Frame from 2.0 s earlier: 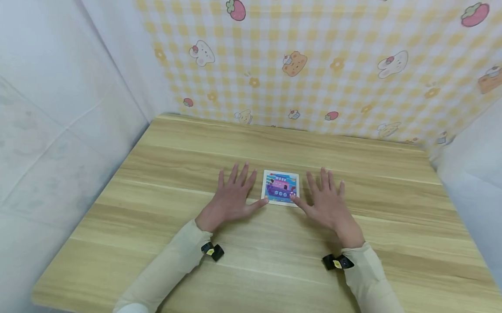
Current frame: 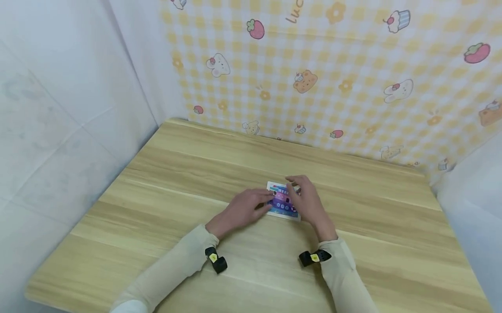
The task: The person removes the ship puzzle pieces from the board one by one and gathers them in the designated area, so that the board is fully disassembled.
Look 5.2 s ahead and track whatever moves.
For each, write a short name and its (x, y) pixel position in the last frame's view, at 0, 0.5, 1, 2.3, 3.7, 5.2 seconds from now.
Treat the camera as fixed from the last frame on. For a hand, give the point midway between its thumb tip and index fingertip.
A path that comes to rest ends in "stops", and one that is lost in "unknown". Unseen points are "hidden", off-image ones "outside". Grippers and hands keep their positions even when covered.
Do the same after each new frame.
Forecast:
teal and white striped puzzle piece: (274, 190) (274, 190) (273, 188) (273, 187) (274, 188) (318, 199)
right hand: (283, 182) (275, 185) (274, 188) (275, 185) (275, 184) (318, 196)

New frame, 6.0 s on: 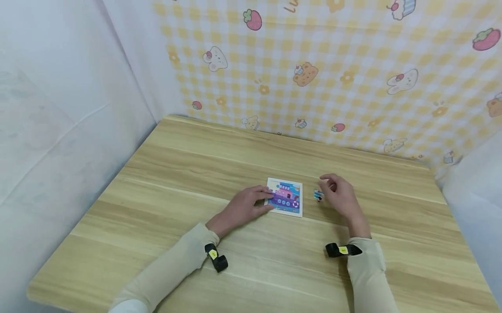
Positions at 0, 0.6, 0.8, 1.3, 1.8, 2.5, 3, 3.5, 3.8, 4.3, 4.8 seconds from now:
blue puzzle piece with ship cabin windows: (285, 187) (285, 187) (285, 187) (281, 186) (283, 186) (284, 184) (284, 185) (284, 185) (287, 182) (335, 196) (339, 198)
right hand: (316, 182) (277, 187) (276, 188) (277, 188) (278, 188) (282, 185) (285, 184) (285, 184) (289, 182) (337, 194) (341, 197)

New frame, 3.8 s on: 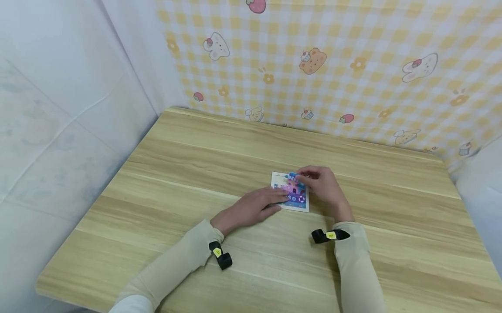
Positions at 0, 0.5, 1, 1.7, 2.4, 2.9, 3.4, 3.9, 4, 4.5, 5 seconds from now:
blue puzzle piece with ship cabin windows: (293, 177) (343, 191) (347, 193) stops
right hand: (295, 177) (345, 189) (350, 193) (349, 192) (311, 180) (295, 187) (295, 188) (295, 188) (295, 188) (297, 182) (307, 175)

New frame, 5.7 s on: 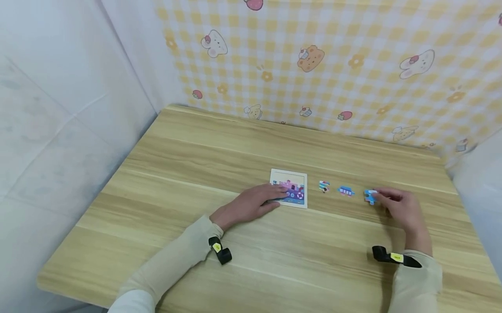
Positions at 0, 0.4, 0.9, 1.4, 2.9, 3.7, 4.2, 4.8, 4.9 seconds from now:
purple ship bow puzzle piece: (275, 183) (275, 183) (275, 183) (275, 183) (277, 186) (277, 186) (284, 181) (321, 206) (321, 204)
left hand: (280, 202) (281, 201) (281, 201) (280, 203) (267, 203) unknown
right hand: (371, 192) (376, 195) (371, 183) (285, 182) (275, 186) (276, 185) (285, 180) (323, 204) (324, 205)

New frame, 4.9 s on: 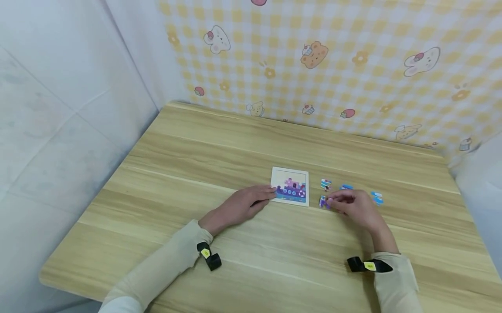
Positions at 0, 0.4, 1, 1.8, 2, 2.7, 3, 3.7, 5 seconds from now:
pink ship deck puzzle piece: (290, 184) (290, 184) (290, 184) (290, 184) (290, 184) (289, 183) (291, 183) (291, 181) (323, 191)
right hand: (327, 202) (326, 199) (326, 198) (320, 188) (304, 182) (287, 184) (288, 183) (287, 181) (322, 190)

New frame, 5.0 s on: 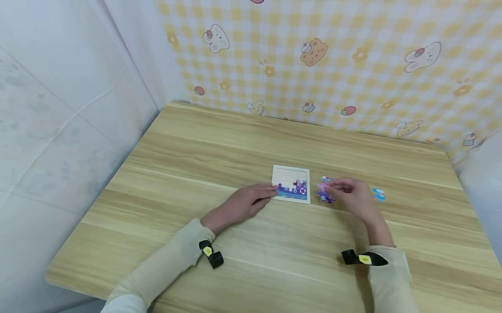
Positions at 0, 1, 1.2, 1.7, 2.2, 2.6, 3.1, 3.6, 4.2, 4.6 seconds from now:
pink ship deck puzzle piece: (324, 189) (351, 203) stops
right hand: (323, 188) (352, 201) (351, 201) (355, 195) (320, 187) (298, 183) (295, 185) (296, 185) (297, 185) (300, 182)

